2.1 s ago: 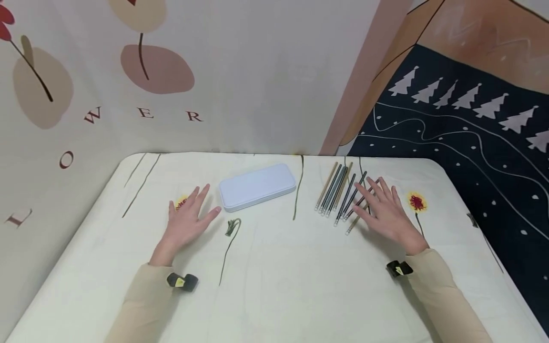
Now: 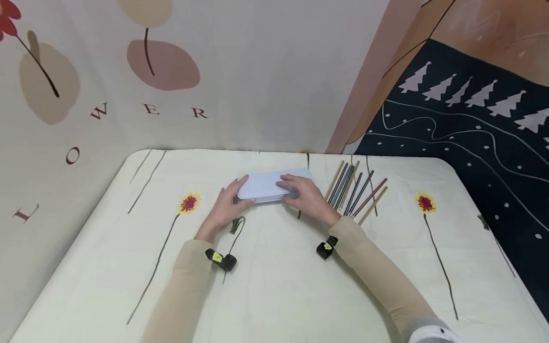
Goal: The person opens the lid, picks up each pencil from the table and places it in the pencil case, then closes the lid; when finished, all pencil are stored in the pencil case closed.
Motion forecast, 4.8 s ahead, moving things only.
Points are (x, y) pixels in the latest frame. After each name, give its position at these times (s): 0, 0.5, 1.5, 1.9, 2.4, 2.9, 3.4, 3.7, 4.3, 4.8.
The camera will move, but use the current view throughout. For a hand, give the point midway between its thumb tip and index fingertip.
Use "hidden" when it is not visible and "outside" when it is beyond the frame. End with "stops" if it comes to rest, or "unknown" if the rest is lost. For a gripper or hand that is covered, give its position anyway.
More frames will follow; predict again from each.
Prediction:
right hand: (272, 191) (275, 187) (277, 190) (294, 190) (298, 179) (306, 159) (305, 159) (305, 162) (308, 167) (323, 176)

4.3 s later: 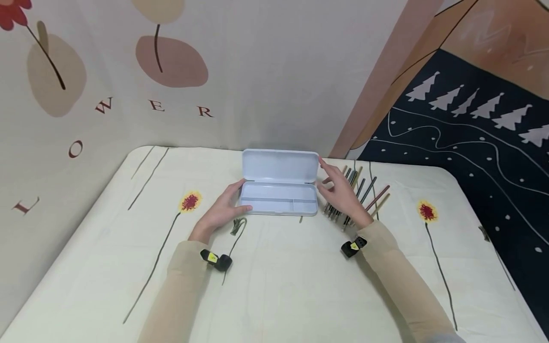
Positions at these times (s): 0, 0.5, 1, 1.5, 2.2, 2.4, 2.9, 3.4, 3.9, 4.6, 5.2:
yellow pencil: (380, 206) (380, 206) (380, 206) (380, 206) (370, 219) (369, 218) (370, 218) (366, 218) (359, 221) (346, 210) (327, 196)
right hand: (312, 171) (327, 180) (345, 190) (362, 196) (376, 200) (377, 200) (373, 206) (369, 212) (365, 215) (352, 208) (337, 195)

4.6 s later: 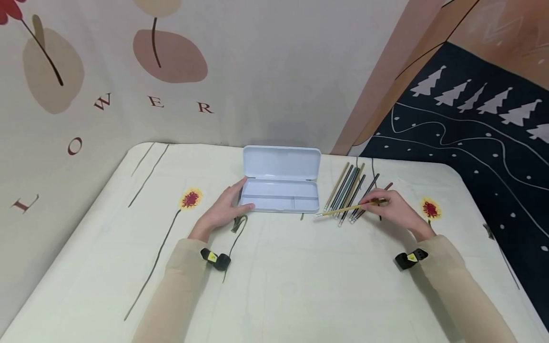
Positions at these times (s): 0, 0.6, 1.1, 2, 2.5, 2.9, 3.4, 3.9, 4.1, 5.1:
yellow pencil: (348, 209) (329, 194) (310, 187) (280, 194) (279, 196) hidden hidden hidden hidden hidden
right hand: (354, 206) (339, 193) (317, 187) (286, 192) (285, 193) (291, 193) (310, 191) (330, 190) (338, 190) (366, 191)

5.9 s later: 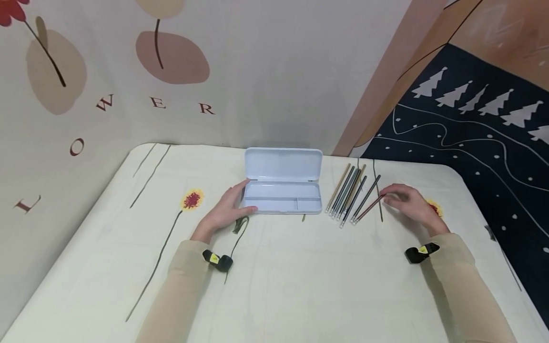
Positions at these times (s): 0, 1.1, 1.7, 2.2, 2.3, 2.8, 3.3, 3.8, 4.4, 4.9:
red pencil: (371, 207) (368, 211) (367, 214) (366, 211) (364, 210) (352, 204) (337, 201) (316, 199) (295, 192) (282, 194)
right hand: (376, 197) (370, 205) (372, 210) (370, 208) (369, 208) (358, 204) (344, 201) (326, 199) (306, 193) (294, 194)

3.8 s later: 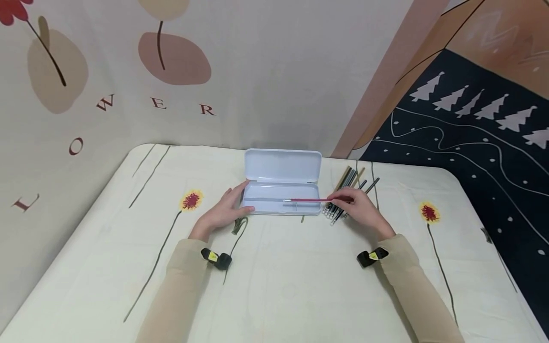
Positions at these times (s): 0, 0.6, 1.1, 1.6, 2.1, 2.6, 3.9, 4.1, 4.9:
red pencil: (316, 200) (294, 193) (281, 195) (279, 196) (282, 189) stops
dark blue pencil: (371, 186) (371, 186) (371, 186) (371, 186) (371, 186) (371, 186) (359, 198) stops
right hand: (325, 200) (305, 194) (293, 195) (289, 195) (297, 194) (315, 194) (357, 189) (360, 190) (358, 196)

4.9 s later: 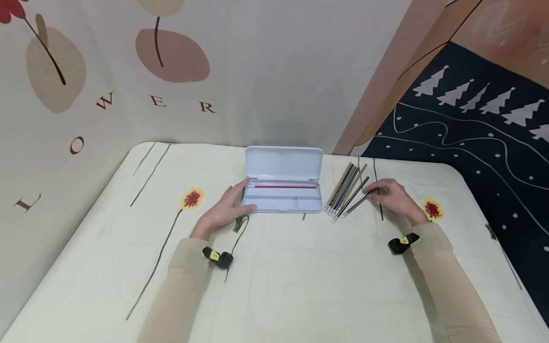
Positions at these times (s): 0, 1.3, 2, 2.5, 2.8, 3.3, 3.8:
dark blue pencil: (360, 201) (362, 215) (352, 204) (339, 196) (328, 194) (309, 193) (296, 185)
right hand: (360, 194) (362, 213) (353, 204) (340, 197) (329, 194) (312, 193) (300, 187)

